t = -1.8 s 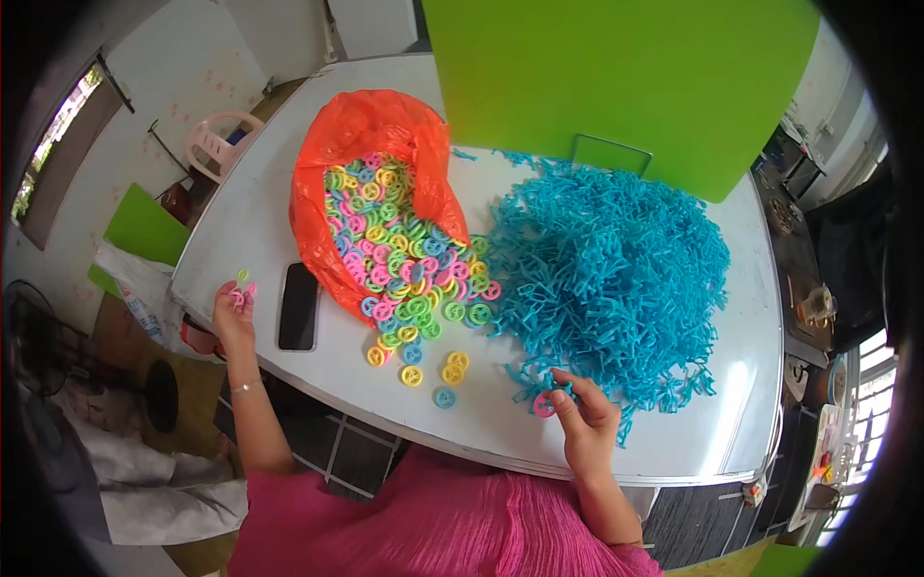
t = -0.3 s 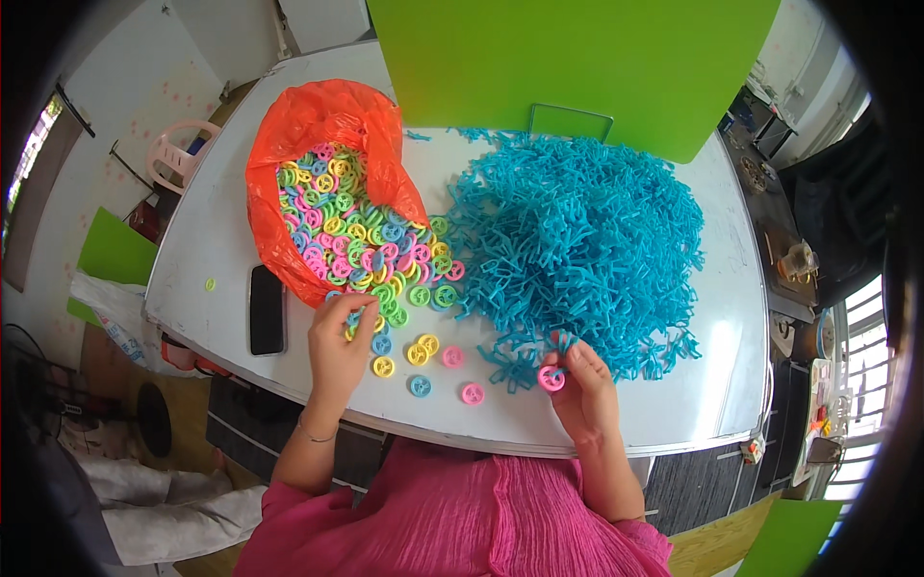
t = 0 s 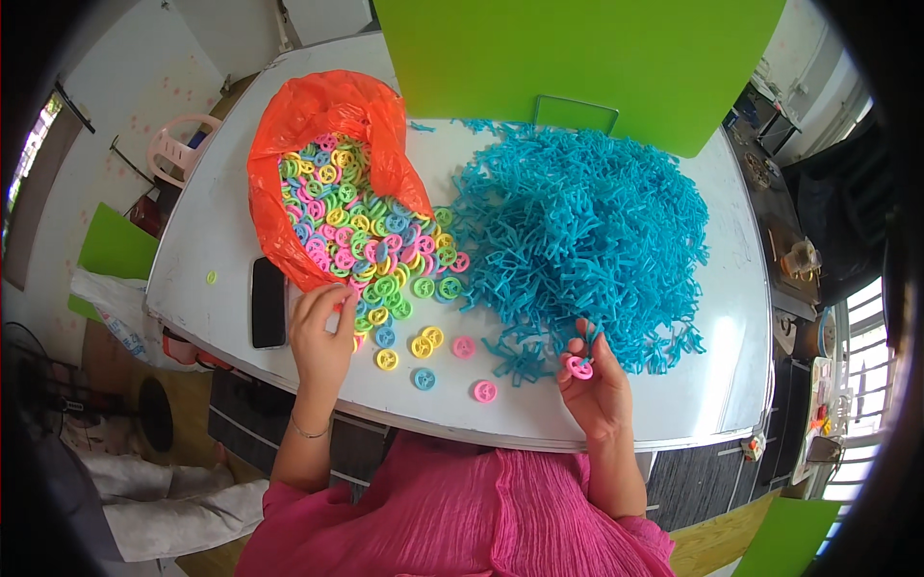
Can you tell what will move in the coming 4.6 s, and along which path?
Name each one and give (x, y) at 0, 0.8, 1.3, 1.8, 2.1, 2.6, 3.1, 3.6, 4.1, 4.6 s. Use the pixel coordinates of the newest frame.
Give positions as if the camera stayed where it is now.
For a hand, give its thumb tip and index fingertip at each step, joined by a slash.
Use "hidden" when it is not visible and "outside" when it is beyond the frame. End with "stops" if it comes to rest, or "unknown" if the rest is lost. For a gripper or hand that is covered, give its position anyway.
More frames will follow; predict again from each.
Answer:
blue toy bike frame with pink wheel: (583, 359) (545, 370) (536, 366) (537, 360) (543, 344) (570, 356) (624, 470) hidden hidden hidden
pink plastic wheel: (349, 293) (350, 289) (525, 348) (524, 347) (523, 342) (574, 321) hidden hidden hidden hidden
pink plastic wheel: (463, 346) (463, 346) (463, 346) (463, 346) (463, 346) (463, 346) (463, 346) (461, 350) (461, 326) (490, 324)
blue toy bike frame: hidden hidden hidden hidden hidden hidden hidden (501, 349) (506, 353) (518, 340)
left hand: (349, 301)/(347, 292) (350, 295)/(343, 293) (512, 346)/(518, 337) (513, 345)/(518, 339) (510, 340)/(523, 318) (436, 312)/(452, 302) (456, 323)/(457, 310) (461, 353)/(455, 335) (451, 323)/(457, 314) (480, 326)/(489, 328)
right hand: (604, 337)/(583, 322) (559, 363)/(553, 342) (532, 368)/(540, 347) (535, 370)/(539, 347) (545, 359)/(546, 335) (587, 354)/(568, 330) (648, 491)/(646, 465) (501, 364)/(506, 344) (506, 355)/(513, 338) (515, 350)/(525, 328)

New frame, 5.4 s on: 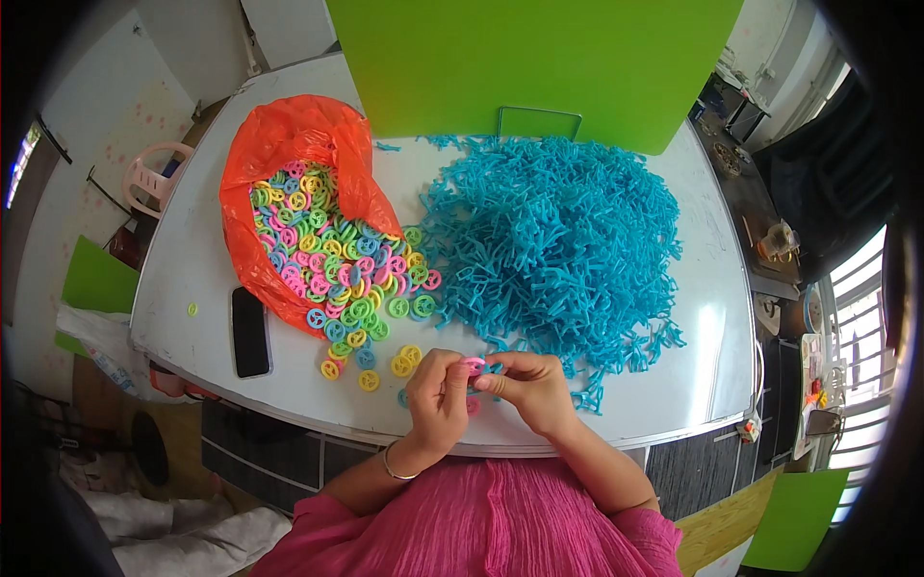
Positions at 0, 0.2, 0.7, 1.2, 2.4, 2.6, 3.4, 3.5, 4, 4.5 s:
pink plastic wheel: (472, 366) (475, 363) (473, 371) (449, 342) (494, 389) (496, 383) hidden hidden hidden (503, 414)
pink plastic wheel: (472, 405) (472, 405) (472, 405) (472, 405) (496, 355) (488, 352) (493, 367) (495, 363) (495, 368) (514, 377)
blue toy bike frame: (491, 371) (496, 375) (495, 375) (471, 367) (507, 373) (511, 365) (494, 382) (495, 379) (495, 386) (516, 396)
left hand: (462, 360)/(466, 364) (465, 357)/(469, 361) (466, 364)/(466, 364) (443, 344)/(453, 342) (480, 341)/(487, 361) (474, 343)/(484, 361) (475, 354)/(487, 367) (478, 352)/(488, 365) (485, 363)/(489, 365) (514, 416)/(507, 395)
right hand: (477, 381)/(477, 362) (478, 381)/(481, 358) (482, 385)/(482, 360) (503, 393)/(512, 338) (515, 370)/(525, 365) (518, 370)/(529, 366) (501, 382)/(505, 378) (503, 382)/(506, 377) (506, 384)/(505, 379) (527, 417)/(531, 417)

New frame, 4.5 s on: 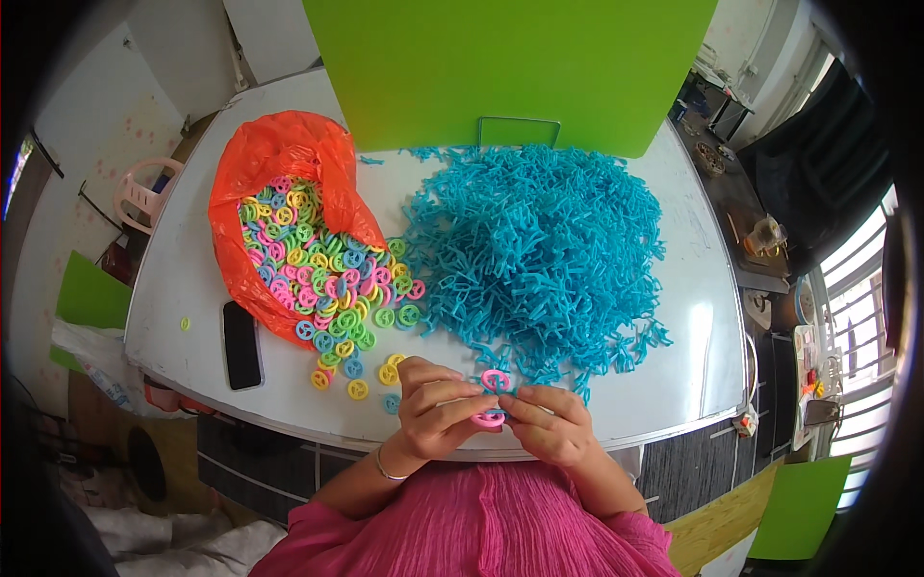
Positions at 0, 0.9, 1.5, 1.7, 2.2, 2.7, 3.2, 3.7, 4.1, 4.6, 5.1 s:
pink plastic wheel: (497, 381) (564, 457) hidden hidden hidden hidden hidden hidden hidden hidden hidden
blue toy bike frame: (501, 400) (578, 448) hidden hidden hidden hidden hidden hidden hidden hidden hidden
yellow plastic wheel: (388, 374) (388, 374) (392, 364) (394, 358) (485, 358) (472, 356) (482, 366) (481, 376) (484, 376) (484, 380) (487, 369)
blue toy bike frame: hidden hidden hidden (496, 361) (527, 348) (495, 369) (499, 371) (500, 384) (506, 389) (510, 391) (498, 390)
left hand: (500, 419)/(491, 399) (460, 400)/(460, 369) (400, 371)/(384, 359) (405, 360)/(390, 357) (479, 357)/(489, 347) (468, 357)/(474, 349) (478, 369)/(475, 370) (474, 372)/(472, 379) (474, 369)/(478, 381) (476, 377)/(474, 382) (480, 370)/(486, 368)
right hand: (513, 420)/(516, 420) (579, 447)/(575, 439) (504, 420)/(494, 399) (488, 393)/(489, 377) (540, 345)/(544, 334) (498, 375)/(495, 357) (495, 378)/(495, 358) (481, 394)/(483, 375) (484, 395)/(488, 372) (484, 400)/(485, 372) (489, 402)/(511, 340)

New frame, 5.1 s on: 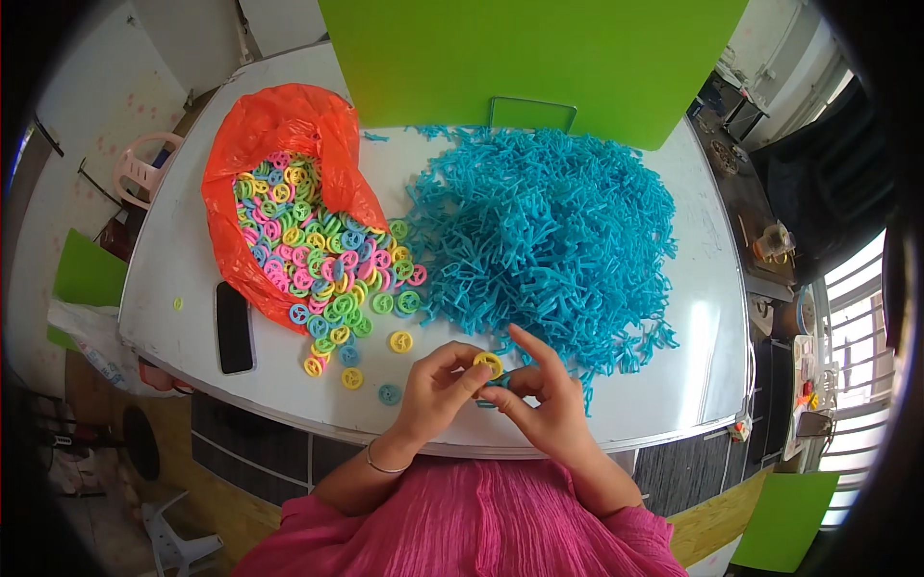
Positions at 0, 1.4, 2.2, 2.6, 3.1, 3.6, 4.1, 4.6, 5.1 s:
yellow plastic wheel: (488, 365) hidden hidden hidden (510, 402) (606, 487) hidden hidden hidden
yellow plastic wheel: (400, 342) (497, 369) (501, 375) (496, 375) (497, 354) hidden hidden hidden hidden
blue toy bike frame: (498, 387) (523, 365) (520, 366) (515, 367) (517, 373) (618, 479) hidden hidden hidden
yellow plastic wheel: (351, 378) (351, 378) (351, 378) (351, 378) (351, 378) (351, 378) (361, 375) (459, 363) (474, 366)
left hand: (480, 365)/(487, 362) (491, 342)/(495, 358) (492, 352)/(486, 368) (488, 348)/(485, 363) (500, 364)/(502, 358) (376, 366)/(366, 348) (367, 379)/(354, 371) (454, 364)/(458, 356) (467, 362)/(478, 364)
right hand: (488, 399)/(514, 334) (513, 372)/(518, 375) (508, 368)/(510, 368) (509, 363)/(513, 366) (542, 342)/(517, 370) (619, 485)/(618, 472) (546, 433)/(549, 412) (522, 382)/(532, 357) (526, 376)/(522, 364)

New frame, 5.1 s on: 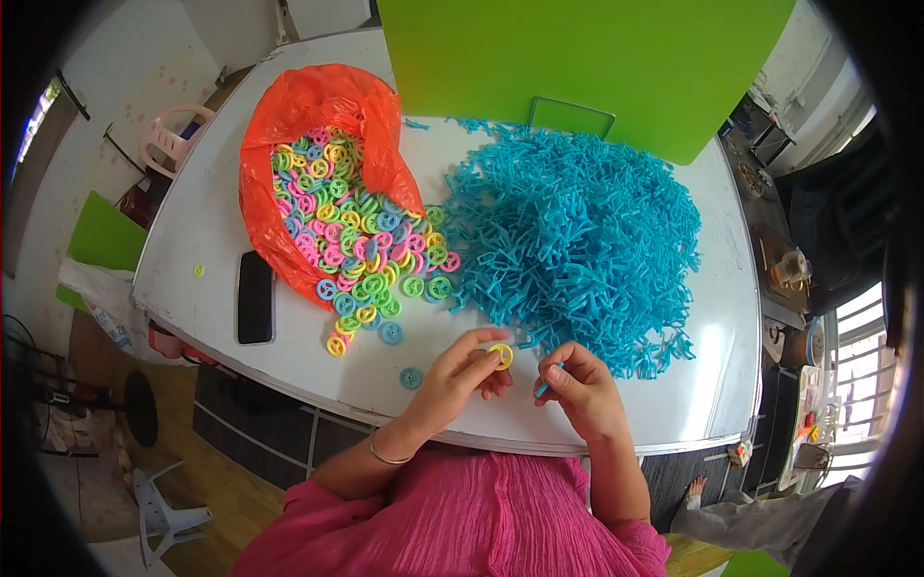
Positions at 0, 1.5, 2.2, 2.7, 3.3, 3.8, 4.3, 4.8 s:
yellow plastic wheel: (500, 356) (513, 374) (516, 378) (510, 374) (510, 373) (515, 399) (508, 397) hidden
blue toy bike frame: (549, 381) (529, 359) (533, 365) (531, 361) (536, 388) (532, 393) (532, 399) (520, 417)
left hand: (493, 351)/(503, 355) (500, 358)/(512, 377) (503, 364)/(505, 390) (499, 367)/(505, 387) (505, 376)/(511, 378) (509, 393)/(517, 377) (509, 396)/(512, 384) (511, 393)/(514, 406)
right hand: (549, 371)/(546, 359) (528, 364)/(524, 356) (530, 364)/(526, 359) (526, 363)/(523, 360) (527, 389)/(534, 381) (522, 406)/(538, 390) (522, 418)/(529, 400) (519, 432)/(513, 419)

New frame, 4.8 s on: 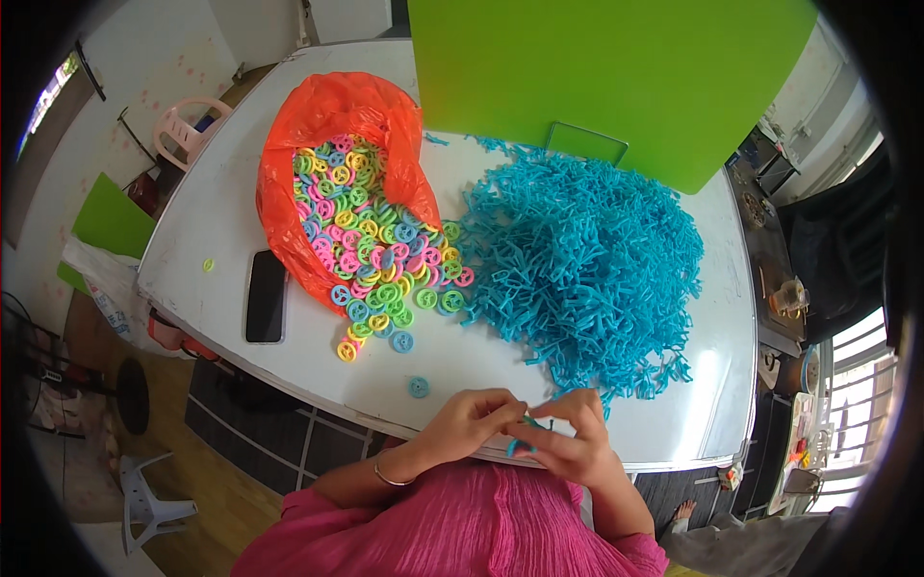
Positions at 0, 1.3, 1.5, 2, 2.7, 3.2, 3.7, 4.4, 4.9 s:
yellow plastic wheel: hidden (540, 416) (547, 401) (537, 395) (525, 416) (522, 396) (521, 383) (528, 377) (534, 373)
blue toy bike frame: (525, 430) (555, 398) (551, 372) (549, 365) (540, 387) (537, 376) (540, 373) (525, 385) (532, 395)
yellow plastic wheel: hidden hidden hidden hidden (383, 263) (393, 266) (519, 365) (511, 378) (507, 384)
left hand: (518, 406)/(520, 419) (385, 362)/(388, 372) (384, 286)/(380, 274) (386, 284)/(383, 269) (384, 272)/(378, 259) (389, 278)/(389, 270) (506, 362)/(510, 364) (502, 371)/(500, 374) (488, 375)/(516, 366)
right hand: (524, 444)/(521, 430) (544, 404)/(544, 394) (561, 378)/(544, 367) (560, 374)/(547, 347) (548, 391)/(539, 378) (533, 389)/(533, 376) (528, 382)/(532, 368) (514, 392)/(521, 372) (524, 395)/(529, 376)

